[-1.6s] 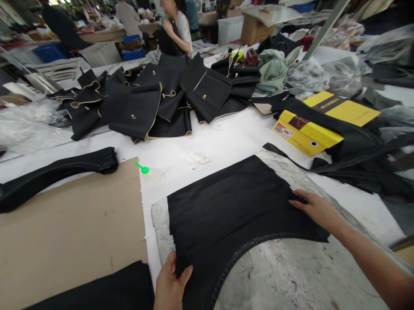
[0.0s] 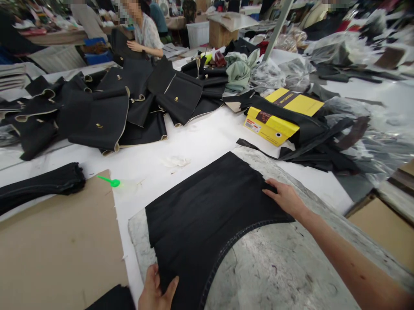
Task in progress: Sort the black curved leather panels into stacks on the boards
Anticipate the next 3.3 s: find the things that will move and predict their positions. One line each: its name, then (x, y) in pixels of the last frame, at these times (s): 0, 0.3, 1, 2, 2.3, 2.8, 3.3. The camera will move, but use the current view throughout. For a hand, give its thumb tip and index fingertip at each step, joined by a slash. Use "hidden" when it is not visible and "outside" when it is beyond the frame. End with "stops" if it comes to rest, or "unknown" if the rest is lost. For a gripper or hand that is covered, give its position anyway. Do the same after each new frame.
black curved leather panel stack: (204, 207) (209, 210) (213, 207) (214, 208) (201, 207) (210, 207) (212, 209)
right hand: (267, 188)/(266, 183) (264, 188)/(266, 182) (265, 195)/(259, 190) (251, 216)/(248, 209) (278, 208)/(272, 200) (272, 203)/(268, 196) (271, 204)/(267, 196)

